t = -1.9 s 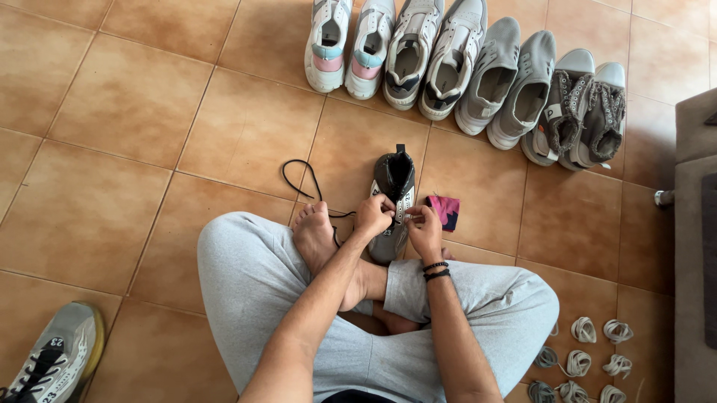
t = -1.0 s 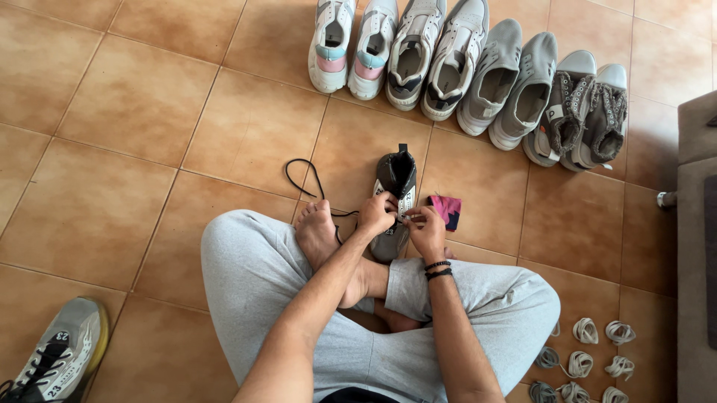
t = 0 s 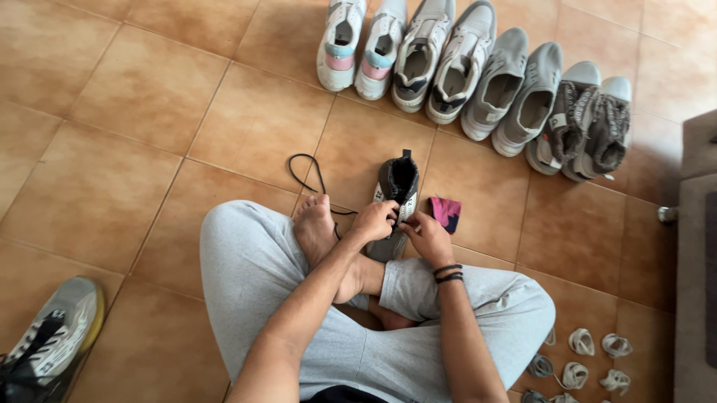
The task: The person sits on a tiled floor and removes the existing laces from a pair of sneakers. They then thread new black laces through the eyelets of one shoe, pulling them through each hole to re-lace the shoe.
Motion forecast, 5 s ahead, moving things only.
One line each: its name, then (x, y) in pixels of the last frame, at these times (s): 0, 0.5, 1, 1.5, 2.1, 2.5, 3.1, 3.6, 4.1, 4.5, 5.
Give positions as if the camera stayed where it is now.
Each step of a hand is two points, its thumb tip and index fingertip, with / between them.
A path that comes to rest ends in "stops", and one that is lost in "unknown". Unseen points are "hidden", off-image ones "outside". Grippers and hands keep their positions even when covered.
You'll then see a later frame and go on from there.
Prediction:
black shoelace: (324, 188) (423, 220) (389, 217) (394, 218) (399, 219) (393, 217) (395, 219) (397, 222) (438, 236) (459, 236) (395, 207)
left hand: (393, 221)/(397, 211) (371, 217)/(376, 210) (397, 221)/(404, 211) (383, 225)/(374, 215) (371, 209)/(367, 206) (381, 212)/(375, 211) (376, 213)/(368, 212) (375, 216)/(372, 216) (457, 244)/(460, 238) (440, 230)/(440, 226) (390, 215)/(375, 203)
right hand: (405, 224)/(411, 221) (546, 215)/(545, 222) (410, 223)/(417, 219) (481, 221)/(478, 218) (426, 223)/(433, 223) (403, 221)/(411, 221) (410, 223)/(419, 223) (425, 226)/(434, 229) (486, 241)/(479, 248) (641, 275)/(623, 282) (414, 207)/(415, 201)

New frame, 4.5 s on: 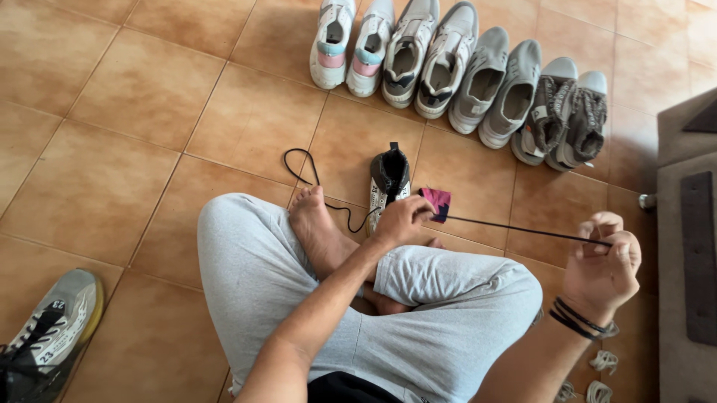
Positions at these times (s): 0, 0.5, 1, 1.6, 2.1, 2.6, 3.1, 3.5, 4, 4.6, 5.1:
black shoelace: (450, 217) (388, 195) (389, 200) (381, 199) (381, 200) (382, 200) (380, 200) (357, 196) (345, 195) (345, 210) (326, 193)
left hand: (432, 214)/(432, 210) (384, 203)/(369, 192) (381, 199)/(373, 196) (372, 204)/(373, 198) (381, 202)/(370, 198) (378, 201)/(372, 201) (376, 201)/(372, 199) (334, 179)/(332, 179) (285, 149)/(280, 130) (349, 181)/(349, 181) (305, 156)/(299, 154)
right hand: (619, 243)/(603, 250) (406, 194)/(407, 189) (392, 197)/(393, 195) (386, 195)/(389, 194) (388, 198)/(388, 198) (388, 200)/(389, 198) (384, 198)/(385, 195) (388, 199)/(391, 197) (414, 208)/(416, 201) (397, 211)/(393, 202) (391, 211)/(384, 202)

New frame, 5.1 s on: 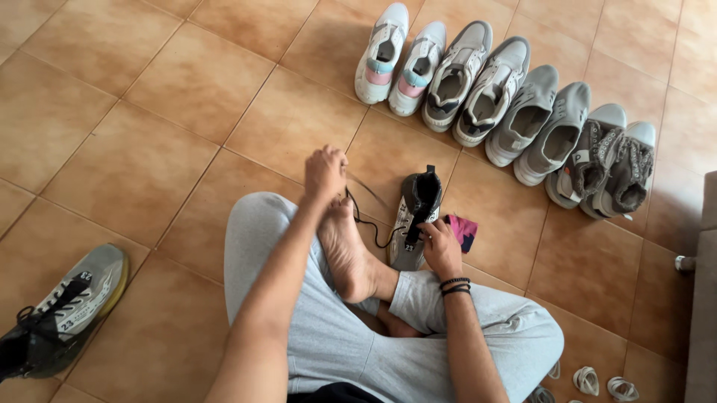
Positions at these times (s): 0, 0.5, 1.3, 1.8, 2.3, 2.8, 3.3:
black shoelace: (365, 207) (354, 191) (386, 207) (395, 211) (379, 206) (383, 205) (377, 208)
black and gray high-top sneaker: (414, 219) (422, 218) (422, 218) (422, 218) (426, 215) stops
left hand: (351, 168)/(346, 166) (401, 230)/(396, 228) (392, 186)/(396, 189) (391, 173)/(398, 154) (426, 214)/(425, 212) (433, 214)/(433, 210) (431, 219)/(430, 217)
right hand: (426, 236)/(420, 225) (446, 234)/(447, 231) (387, 231)/(389, 227) (439, 223)/(435, 219) (434, 216)/(444, 213) stops

